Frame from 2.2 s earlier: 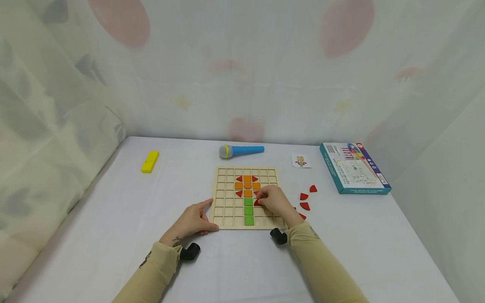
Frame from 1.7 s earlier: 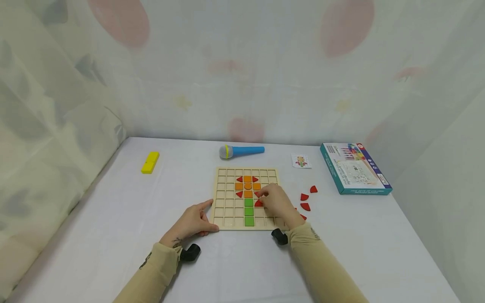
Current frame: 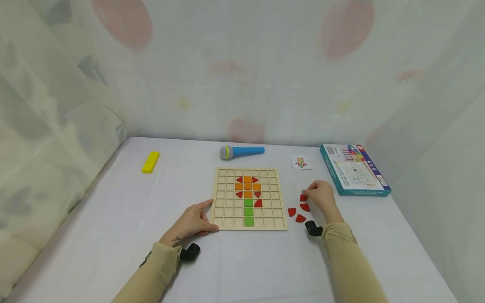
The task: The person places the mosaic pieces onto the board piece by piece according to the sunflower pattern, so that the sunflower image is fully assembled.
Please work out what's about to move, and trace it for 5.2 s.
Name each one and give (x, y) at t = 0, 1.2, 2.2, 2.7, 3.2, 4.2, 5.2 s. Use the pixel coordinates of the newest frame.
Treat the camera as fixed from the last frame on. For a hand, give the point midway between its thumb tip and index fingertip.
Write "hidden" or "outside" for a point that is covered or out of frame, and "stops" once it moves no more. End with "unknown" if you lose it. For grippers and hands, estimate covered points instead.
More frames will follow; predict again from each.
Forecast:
red quarter-circle mosaic piece: (305, 193) (267, 203) stops
red quarter-circle mosaic piece: (304, 199) hidden (273, 200) (257, 212) stops
red quarter-circle mosaic piece: (305, 207) (305, 207) (305, 207) (305, 207) (305, 207) (303, 207) (239, 199)
right hand: (300, 194) (288, 194) (271, 200) (254, 211) (254, 211) (300, 211) (237, 203)

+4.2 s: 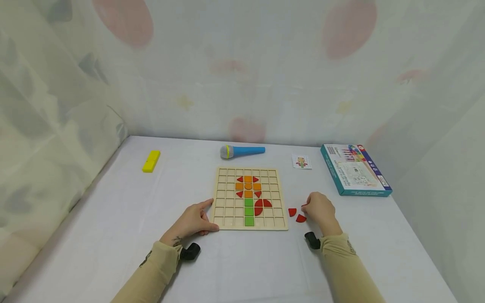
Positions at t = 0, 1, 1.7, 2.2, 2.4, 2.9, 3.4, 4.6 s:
red quarter-circle mosaic piece: (304, 207) (240, 199) (237, 204) stops
red quarter-circle mosaic piece: (293, 212) (293, 212) (293, 212) (293, 212) (293, 212) (293, 212) hidden (227, 203)
right hand: (300, 211) (237, 202) (237, 204) (269, 192) (286, 205) (289, 216) (248, 187) (222, 202)

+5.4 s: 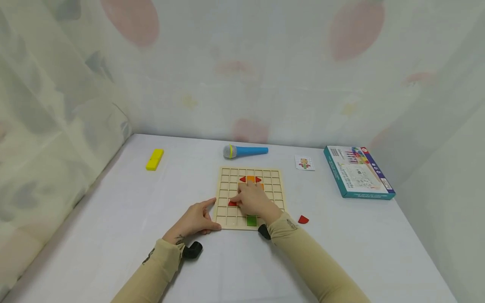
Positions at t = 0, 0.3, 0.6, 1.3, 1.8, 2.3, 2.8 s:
red quarter-circle mosaic piece: (303, 220) (303, 220) (303, 220) (302, 220) (254, 202) (243, 210) (241, 211)
right hand: (227, 202) (235, 203) (270, 196) (298, 223) (250, 203) (236, 210) (234, 214)

